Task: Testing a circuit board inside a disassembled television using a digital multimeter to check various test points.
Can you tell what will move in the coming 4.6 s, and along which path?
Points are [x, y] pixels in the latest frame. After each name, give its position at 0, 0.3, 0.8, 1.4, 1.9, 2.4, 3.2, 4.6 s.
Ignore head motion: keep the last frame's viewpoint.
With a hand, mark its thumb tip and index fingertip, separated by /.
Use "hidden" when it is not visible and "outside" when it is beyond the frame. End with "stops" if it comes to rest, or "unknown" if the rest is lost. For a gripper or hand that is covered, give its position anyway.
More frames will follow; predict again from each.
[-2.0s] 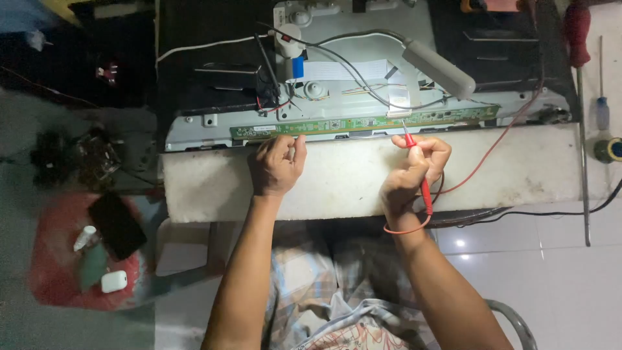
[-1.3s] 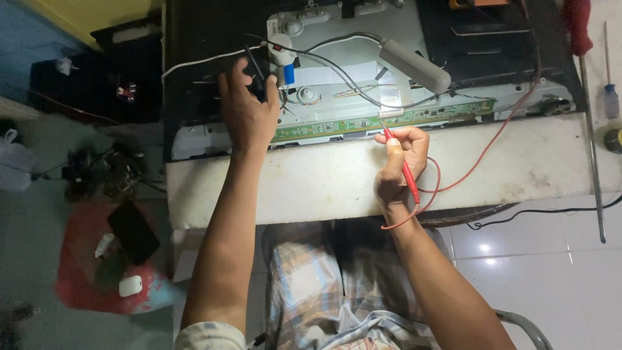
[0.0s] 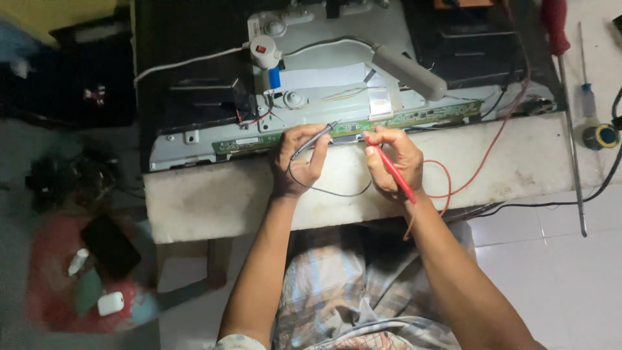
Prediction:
red multimeter probe: [390, 168] [377, 167] [380, 161] stops
black multimeter probe: [313, 140] [308, 137] [307, 129] [316, 131] stops
left hand: [327, 136]/[317, 130] [318, 133]/[313, 137] [320, 125]/[317, 120] [333, 129]/[326, 128] stops
right hand: [367, 148]/[370, 142] [357, 149]/[359, 141] [358, 142]/[358, 136] stops

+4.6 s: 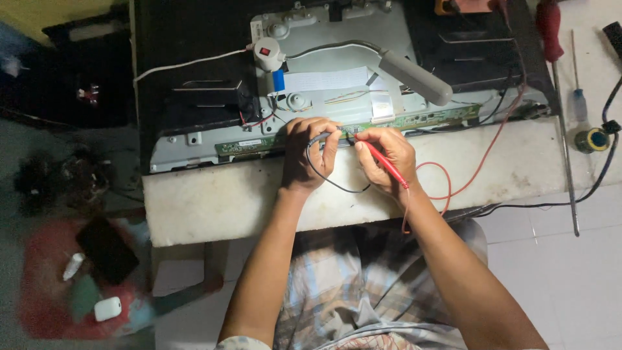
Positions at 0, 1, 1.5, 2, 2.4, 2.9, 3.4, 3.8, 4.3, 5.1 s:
red multimeter probe: [382, 160] [382, 161] [382, 162] [382, 160] [385, 162] [386, 161] [385, 160] [385, 161] [385, 159] [393, 167]

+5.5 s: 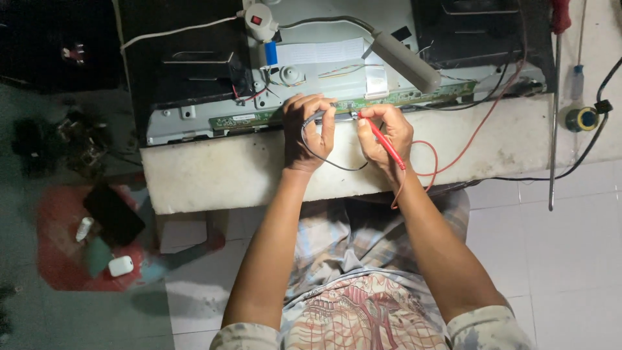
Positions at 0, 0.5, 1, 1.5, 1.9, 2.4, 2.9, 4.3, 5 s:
red multimeter probe: [382, 140] [379, 138] [378, 139] [377, 137] [377, 135] [415, 98] [381, 131] [382, 138] [380, 139]
black multimeter probe: [318, 115] [317, 115] [319, 116] [321, 116] [322, 116] [355, 66] [322, 110] [325, 116] [325, 117]

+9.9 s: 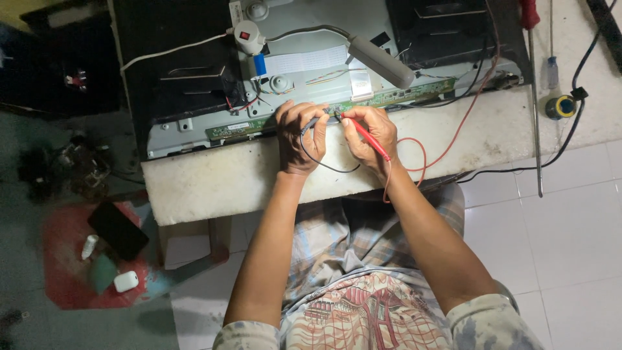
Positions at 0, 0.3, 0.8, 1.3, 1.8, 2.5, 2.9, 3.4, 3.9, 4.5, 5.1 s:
black multimeter probe: [313, 121] [313, 120] [313, 122] [315, 121] [314, 121] [321, 132] stops
left hand: [328, 116]/[321, 118] [328, 116]/[322, 118] [329, 116]/[323, 118] [331, 117]/[324, 119] [330, 116]/[323, 118] [339, 123]/[336, 114] stops

